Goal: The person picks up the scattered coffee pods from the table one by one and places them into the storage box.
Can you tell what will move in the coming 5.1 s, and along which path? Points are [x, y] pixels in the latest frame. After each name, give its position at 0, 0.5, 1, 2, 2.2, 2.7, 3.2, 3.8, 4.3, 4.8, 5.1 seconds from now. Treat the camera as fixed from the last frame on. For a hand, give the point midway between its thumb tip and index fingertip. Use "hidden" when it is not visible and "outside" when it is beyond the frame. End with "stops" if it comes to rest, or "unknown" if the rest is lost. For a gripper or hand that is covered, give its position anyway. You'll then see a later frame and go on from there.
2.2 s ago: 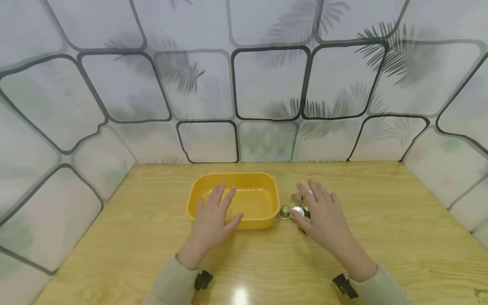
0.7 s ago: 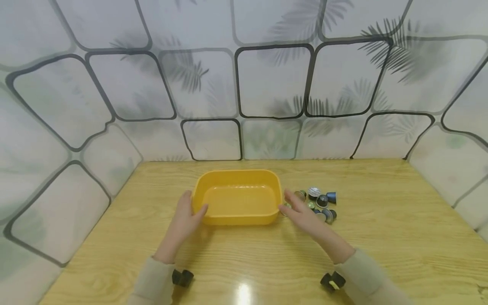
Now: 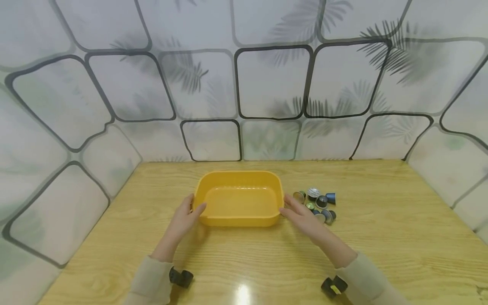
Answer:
right hand: [281, 199] [286, 199] [286, 198] [303, 191] [309, 189] [317, 190] [322, 197] [325, 202] [325, 206] [326, 209] [325, 211]

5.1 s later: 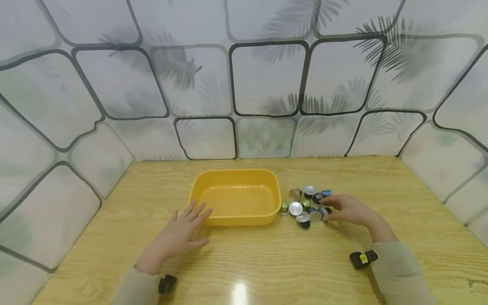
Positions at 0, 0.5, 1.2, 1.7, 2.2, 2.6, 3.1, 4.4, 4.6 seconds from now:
dark gray coffee pod: [325, 213] [327, 215] [328, 217] [327, 216] [329, 201] [328, 194] [319, 184] [300, 181] [293, 182]
right hand: [321, 209] [321, 214] [323, 216] [323, 217] [325, 202] [324, 193] [316, 185] [298, 182] [291, 183]

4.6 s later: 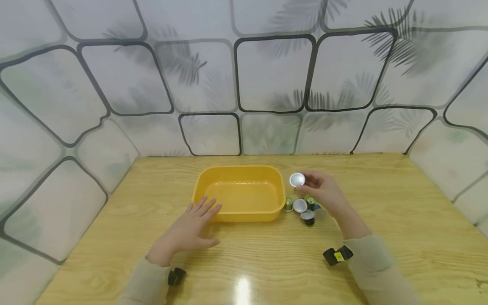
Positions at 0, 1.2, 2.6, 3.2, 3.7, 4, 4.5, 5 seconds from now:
dark gray coffee pod: [297, 180] [272, 192] [262, 208] stops
right hand: [295, 181] [270, 192] [273, 192] [291, 194] [306, 197] [308, 197] [306, 202] [304, 208]

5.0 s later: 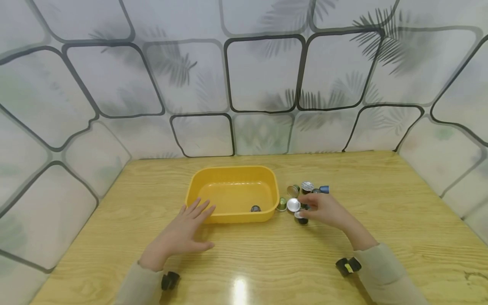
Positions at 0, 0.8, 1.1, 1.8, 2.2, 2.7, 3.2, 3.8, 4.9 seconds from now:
black coffee pod: [301, 218] [302, 217] [302, 217] [303, 221] [303, 222] [302, 220] [299, 205] [296, 196] [266, 179]
right hand: [297, 207] [300, 215] [300, 218] [302, 223] [302, 223] [301, 224] [298, 208] [296, 198] [266, 180]

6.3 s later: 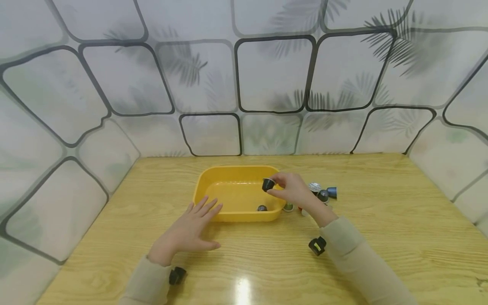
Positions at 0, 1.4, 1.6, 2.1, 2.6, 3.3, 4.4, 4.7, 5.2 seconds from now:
black coffee pod: [268, 185] [273, 204] stops
right hand: [267, 187] [277, 188] [283, 189] [299, 190] [312, 193] [317, 197] [316, 206] [316, 209] [316, 210]

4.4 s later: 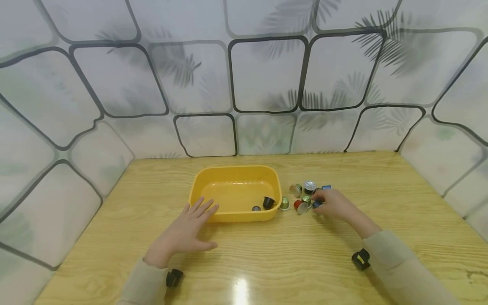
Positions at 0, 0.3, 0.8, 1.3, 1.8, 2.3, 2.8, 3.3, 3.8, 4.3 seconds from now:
blue coffee pod: [317, 206] [318, 206] [318, 206] [315, 202] [310, 198] [299, 191] [287, 183] [273, 180] [271, 181] [265, 209]
right hand: [312, 205] [311, 207] [312, 209] [309, 204] [304, 199] [292, 192] [281, 184] [268, 180] stops

